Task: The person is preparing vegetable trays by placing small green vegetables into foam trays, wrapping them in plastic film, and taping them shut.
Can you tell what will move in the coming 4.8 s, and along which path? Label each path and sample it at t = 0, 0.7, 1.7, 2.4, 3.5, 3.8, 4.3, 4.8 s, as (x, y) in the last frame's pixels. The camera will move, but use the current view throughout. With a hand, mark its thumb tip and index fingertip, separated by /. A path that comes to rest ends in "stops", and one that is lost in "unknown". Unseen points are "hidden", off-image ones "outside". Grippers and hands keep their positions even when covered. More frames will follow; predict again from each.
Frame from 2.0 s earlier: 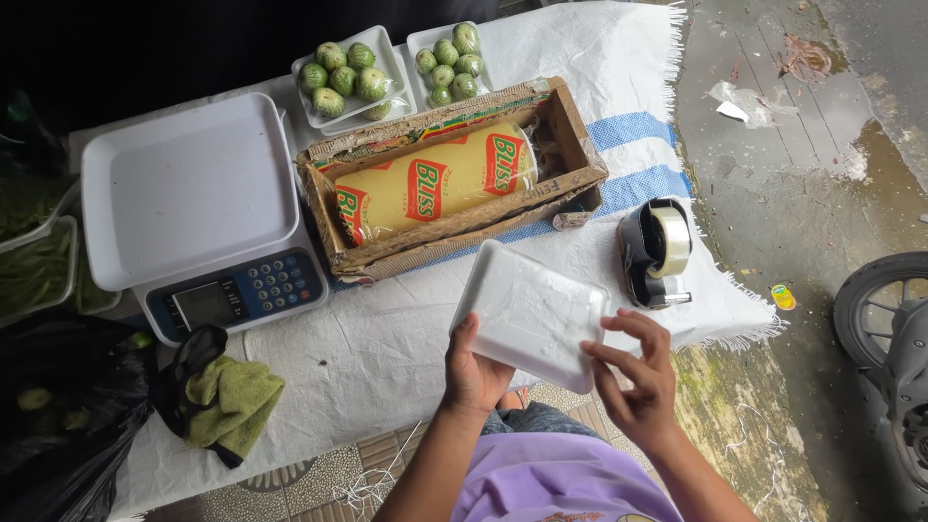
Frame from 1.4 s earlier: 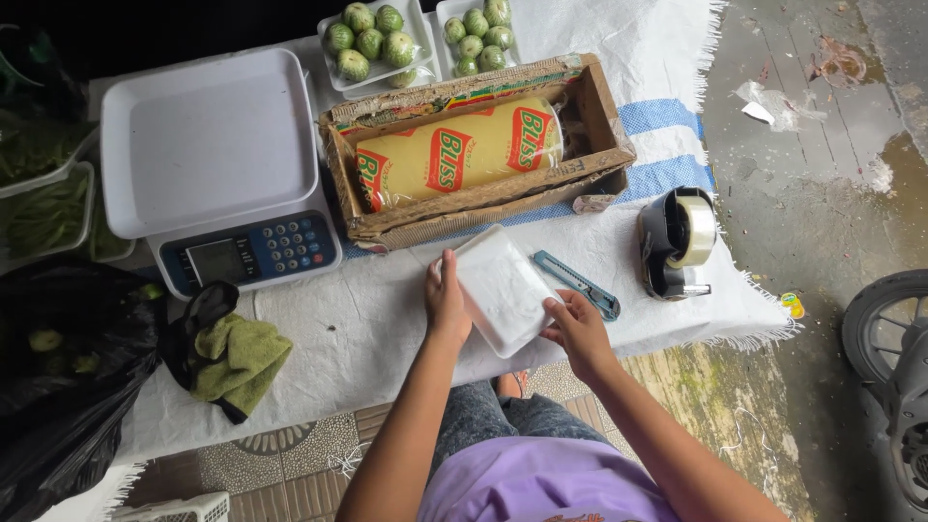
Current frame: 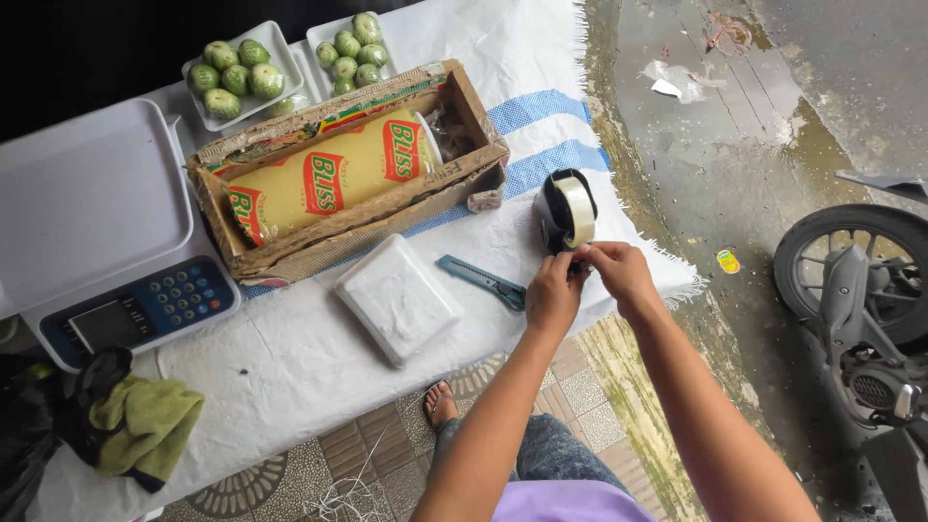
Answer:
strip of clear tape: (580, 254) (604, 319) (428, 285) (417, 275) (408, 264) (421, 268) hidden hidden
left hand: (586, 278)/(577, 256) (590, 273)/(608, 274) (405, 258)/(405, 257) (398, 248)/(396, 242) (399, 240)/(386, 240) (404, 244)/(390, 245) (429, 257)/(427, 243) (587, 266)/(579, 252)
right hand: (578, 244)/(580, 250) (617, 342)/(609, 351) (453, 315)/(452, 291) (434, 302)/(446, 298) (395, 304)/(410, 250) (420, 369)/(432, 302) (615, 250)/(612, 251) (602, 261)/(602, 267)

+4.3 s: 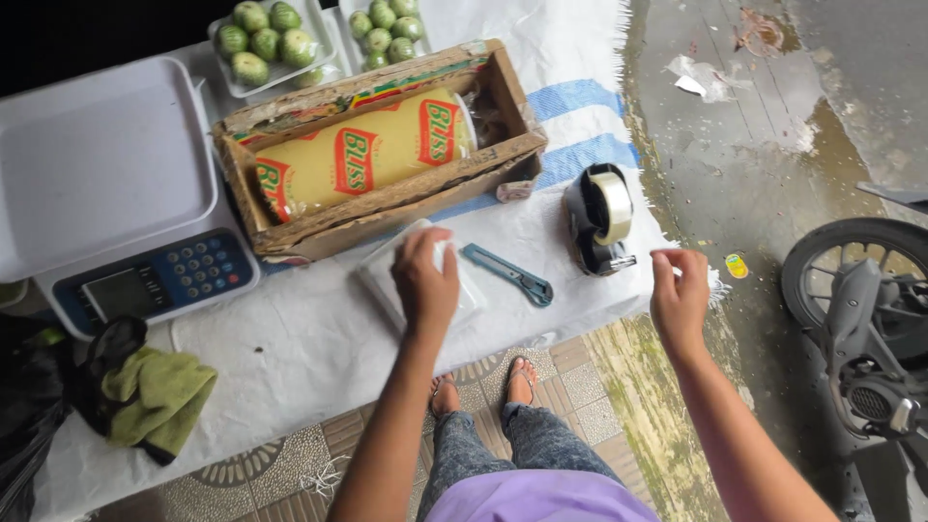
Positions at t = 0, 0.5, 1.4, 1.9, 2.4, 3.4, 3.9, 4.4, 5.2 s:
strip of clear tape: hidden (624, 266) (628, 335) (617, 330) (436, 321) (417, 284) (419, 284) (415, 280) hidden
left hand: (454, 252)/(453, 238) (615, 273)/(608, 257) (631, 269)/(639, 271) (607, 278)/(615, 282) (408, 287)/(393, 256) (388, 243)/(385, 240) (395, 238)/(390, 226) (413, 231)/(402, 220) (405, 231)/(399, 226)
right hand: (647, 259)/(644, 259) (635, 269)/(633, 275) (640, 380)/(637, 390) (625, 382)/(617, 381) (465, 345)/(475, 335) (451, 319)/(475, 314) (451, 321)/(474, 315) (399, 296)/(410, 250) (423, 385)/(450, 334)

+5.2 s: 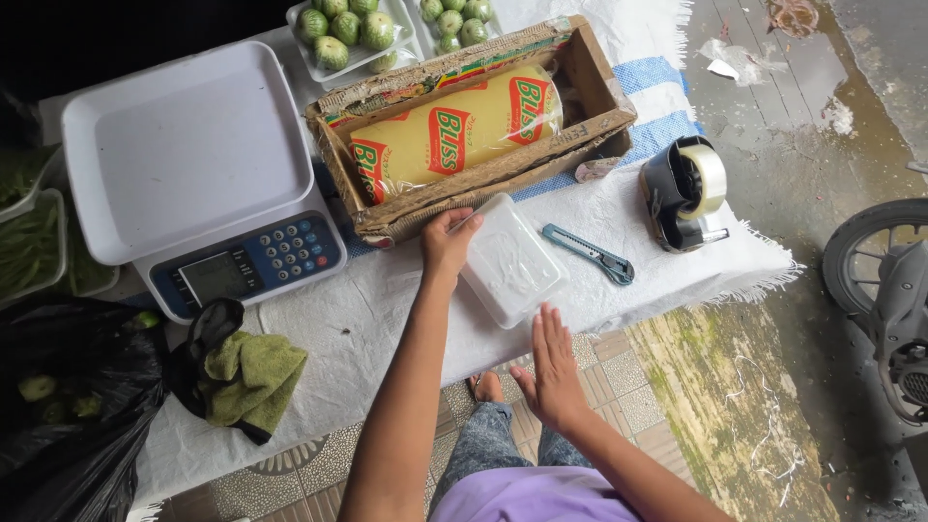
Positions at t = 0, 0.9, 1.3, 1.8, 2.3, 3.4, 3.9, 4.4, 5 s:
film-wrapped white foam tray of green eggplants: (508, 261) (535, 296) (576, 264) (567, 279) (578, 266) (299, 301) (197, 276) (405, 87) outside
left hand: (482, 217)/(474, 212) (468, 276)/(471, 259) (483, 280)/(465, 252) (482, 275)/(549, 247) (514, 270)/(545, 238) (244, 383)/(254, 339) (111, 356)/(159, 305) (361, 129)/(357, 98) (466, 4)/outside
right hand: (512, 369)/(538, 318) (560, 299)/(586, 285) (588, 307)/(640, 254) (722, 324)/(692, 297) (655, 249)/(615, 239) (350, 275)/(327, 278) (264, 281)/(245, 264) (450, 70)/(433, 69) outside

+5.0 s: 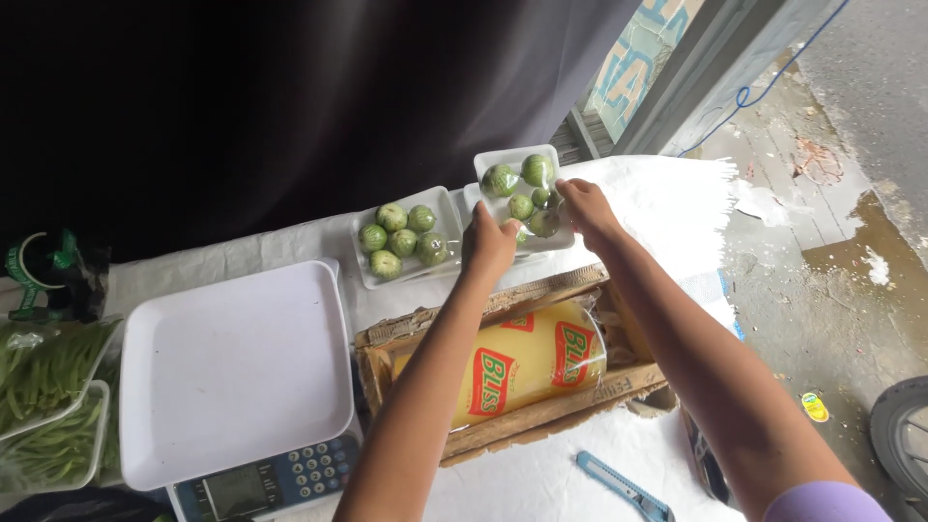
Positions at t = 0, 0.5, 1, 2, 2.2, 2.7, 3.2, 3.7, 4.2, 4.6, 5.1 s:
film-wrapped white foam tray of green eggplants: (521, 196) (509, 209) stops
white foam tray of six green eggplants: outside outside outside outside outside outside outside outside (520, 499) stops
left hand: (514, 222)/(484, 205) (507, 243)/(489, 216) (349, 351)/(398, 352) outside outside outside outside outside/(475, 509) outside/(483, 493) (505, 498)/(484, 486) (515, 485)/(504, 470)
right hand: (556, 180)/(556, 188) (563, 189)/(561, 190) (409, 294)/(375, 303) outside outside outside outside/(356, 500) outside/(570, 504) (551, 476)/(562, 457) (531, 464)/(546, 449) (526, 465)/(543, 453)

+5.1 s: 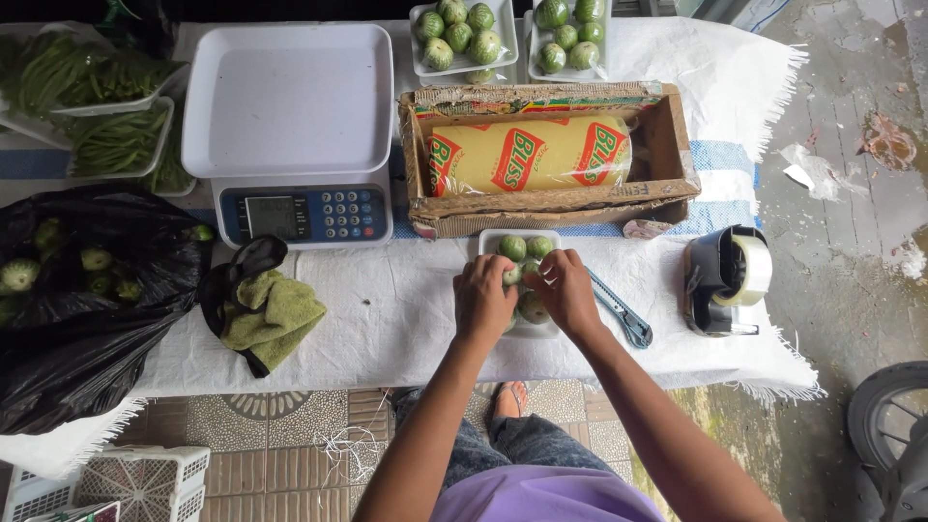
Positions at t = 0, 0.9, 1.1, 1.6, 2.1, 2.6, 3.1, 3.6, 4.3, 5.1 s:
yellow Bliss plastic film roll: (529, 157) (529, 157) (529, 157) (529, 157) (529, 157) (529, 157) (529, 157) (520, 164) (529, 161) (556, 133)
left hand: (515, 290)/(508, 272) (502, 330)/(496, 296) (501, 330)/(492, 293) (494, 291)/(485, 278) (496, 257)/(490, 247) (493, 252)/(489, 243) (478, 228)/(482, 220) (586, 189)/(593, 155) (572, 169)/(560, 123) (516, 106)/(517, 102)
right hand: (528, 275)/(546, 268) (551, 317)/(545, 288) (557, 317)/(547, 287) (549, 258)/(550, 241) (532, 261)/(543, 246) (542, 272)/(535, 240) (623, 167)/(633, 152) (607, 139)/(612, 147) (599, 130)/(594, 140) (700, 100)/(686, 101)

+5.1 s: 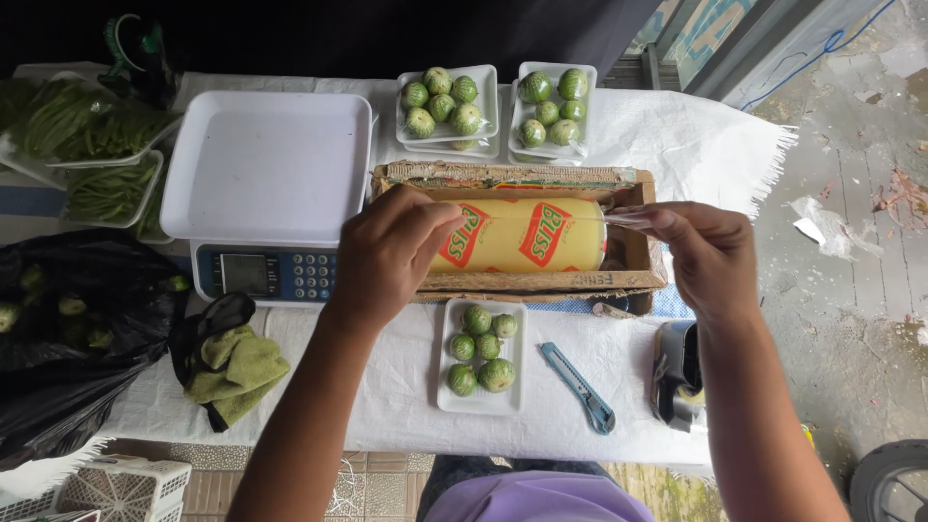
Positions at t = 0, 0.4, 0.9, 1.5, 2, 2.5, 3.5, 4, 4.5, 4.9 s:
yellow Bliss plastic film roll: (505, 236) (501, 249) (480, 260) (457, 253) (450, 248) (456, 248) stops
left hand: (456, 218)/(457, 215) (598, 326)/(587, 284) (610, 291)/(621, 274) (593, 301)/(606, 293) (587, 307)/(599, 297) (602, 317)/(617, 305) (593, 303)/(603, 292) (604, 303)/(612, 292) (604, 307)/(613, 296) (602, 308)/(612, 300)
right hand: (652, 214)/(640, 211) (690, 310)/(674, 292) (571, 361)/(552, 369) (543, 362)/(536, 366) (532, 366)/(535, 369) (528, 377)/(538, 382) (504, 374)/(522, 354) (493, 383)/(514, 349) (492, 397)/(506, 356) (512, 388)/(519, 372)

